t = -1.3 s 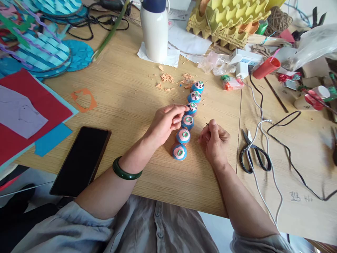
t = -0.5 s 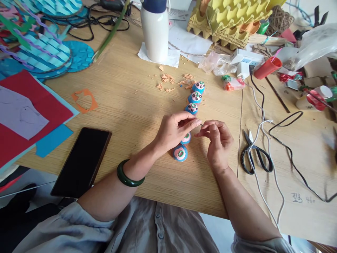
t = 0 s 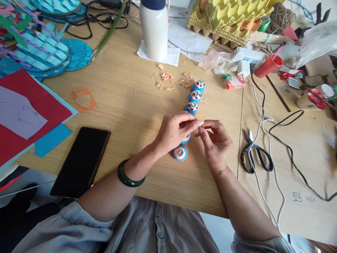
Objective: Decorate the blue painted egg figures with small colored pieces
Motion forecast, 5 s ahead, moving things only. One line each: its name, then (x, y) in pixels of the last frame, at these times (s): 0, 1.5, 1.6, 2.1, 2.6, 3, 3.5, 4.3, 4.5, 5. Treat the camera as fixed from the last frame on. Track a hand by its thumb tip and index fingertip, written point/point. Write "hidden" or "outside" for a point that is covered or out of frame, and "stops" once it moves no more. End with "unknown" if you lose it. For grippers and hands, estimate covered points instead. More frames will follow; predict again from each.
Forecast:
left hand: (207, 122)/(197, 128) (203, 120)/(200, 122) (204, 121)/(201, 123) (200, 120)/(202, 121) (199, 124)/(201, 125) (197, 125)/(200, 128) (198, 122)/(198, 127) (202, 119)/(196, 127) (201, 123)/(200, 124) (183, 118)/(181, 120)
right hand: (198, 129)/(200, 127) (202, 126)/(203, 124) (202, 127)/(203, 125) (204, 125)/(204, 125) (203, 125)/(204, 125) (203, 128)/(198, 125) (206, 127)/(200, 123) (204, 125)/(204, 126) (202, 125)/(202, 127) (200, 124)/(198, 124)

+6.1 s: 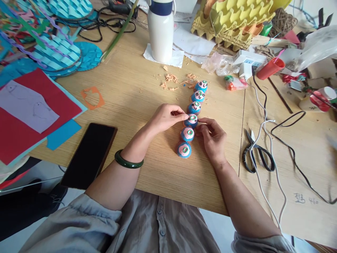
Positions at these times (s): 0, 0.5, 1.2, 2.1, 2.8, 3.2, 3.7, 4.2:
left hand: (189, 116)/(185, 120) (186, 90)/(194, 99) (208, 119)/(209, 113) (210, 124)/(202, 129) (206, 117)/(201, 126) (201, 112)/(201, 118) (204, 114)/(203, 121) (206, 127)/(206, 132)
right hand: (201, 126)/(198, 121) (210, 125)/(206, 120) (191, 129)/(184, 123) (205, 127)/(203, 128) (213, 124)/(208, 132) (210, 122)/(206, 134) (213, 119)/(208, 134) (212, 122)/(203, 139)

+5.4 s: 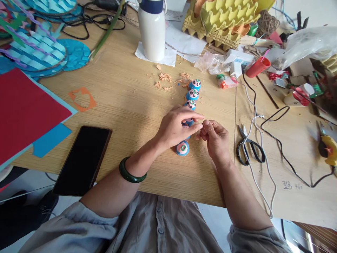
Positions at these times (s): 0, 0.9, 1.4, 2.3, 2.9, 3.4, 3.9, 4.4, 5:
right hand: (205, 120)/(202, 131) (205, 119)/(202, 129) (207, 119)/(203, 122) (201, 122)/(199, 127) (203, 121)/(201, 125) (201, 125)/(200, 125) (205, 119)/(205, 124) (204, 120)/(202, 122) (201, 122)/(202, 123)

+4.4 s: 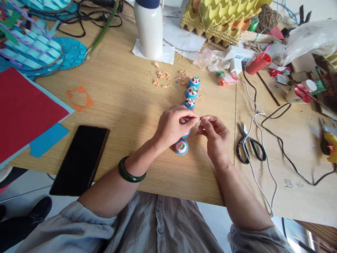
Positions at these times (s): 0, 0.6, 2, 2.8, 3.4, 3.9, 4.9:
small piece of black clay: (200, 118) (200, 119) (198, 119) (197, 120) (196, 122) (190, 119) (188, 119)
left hand: (196, 118)/(198, 120) (196, 119)/(198, 122) (193, 117)/(195, 120) (195, 120)/(196, 122) (196, 119)/(194, 124) (177, 110)/(186, 103) (182, 119)/(190, 111)
right hand: (203, 118)/(202, 120) (200, 120)/(201, 121) (200, 120)/(199, 119) (196, 122)/(197, 121) (197, 122)/(198, 123) (191, 121)/(190, 122) (188, 119)/(189, 120)

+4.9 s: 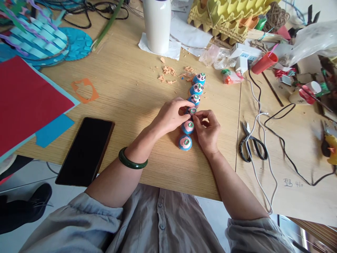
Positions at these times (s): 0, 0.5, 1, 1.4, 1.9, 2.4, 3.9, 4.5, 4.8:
strip of blue painted egg figures: (193, 108) (194, 108) (194, 109) (194, 109) (196, 108) (199, 105) stops
clear plastic bag of green clay: (226, 72) (226, 72) (226, 72) (226, 72) (226, 72) (226, 72) (229, 70) (223, 95) (226, 101)
left hand: (187, 115)/(195, 108) (188, 116)/(195, 108) (188, 116)/(195, 109) (188, 118)/(195, 108) (191, 116)/(197, 108) (180, 91)/(181, 91) (182, 98)/(186, 98) (216, 107)/(223, 106) (222, 112)/(224, 109)
right hand: (193, 115)/(194, 116) (194, 114)/(198, 114) (191, 114)/(197, 116) (199, 112)/(200, 114) (201, 115)/(200, 115) (208, 114)/(207, 113) (239, 76)/(233, 77) (241, 96)/(233, 105) (234, 106)/(223, 112)

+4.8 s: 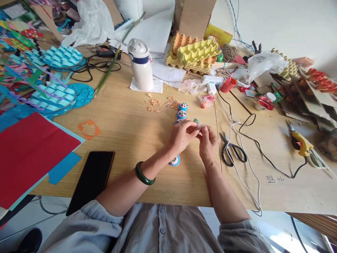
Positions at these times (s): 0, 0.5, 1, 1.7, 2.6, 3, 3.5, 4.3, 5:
clear plastic bag of green clay: (197, 124) (200, 123) (199, 123) (199, 122) (195, 123) (196, 127) (200, 127) (198, 127) (189, 119)
left hand: (198, 130)/(199, 128) (198, 126)/(201, 129) (197, 127)/(200, 127) (197, 127)/(198, 131) (195, 128)/(197, 129) (192, 131)/(193, 131) (192, 121)/(193, 121) (193, 122)/(192, 122) (184, 113)/(182, 113)
right hand: (204, 126)/(199, 130) (199, 127)/(198, 128) (198, 127)/(199, 127) (200, 126)/(200, 129) (200, 128)/(196, 131) (197, 131)/(194, 130) (200, 126)/(200, 131) (194, 129)/(194, 127) (204, 124)/(202, 125)

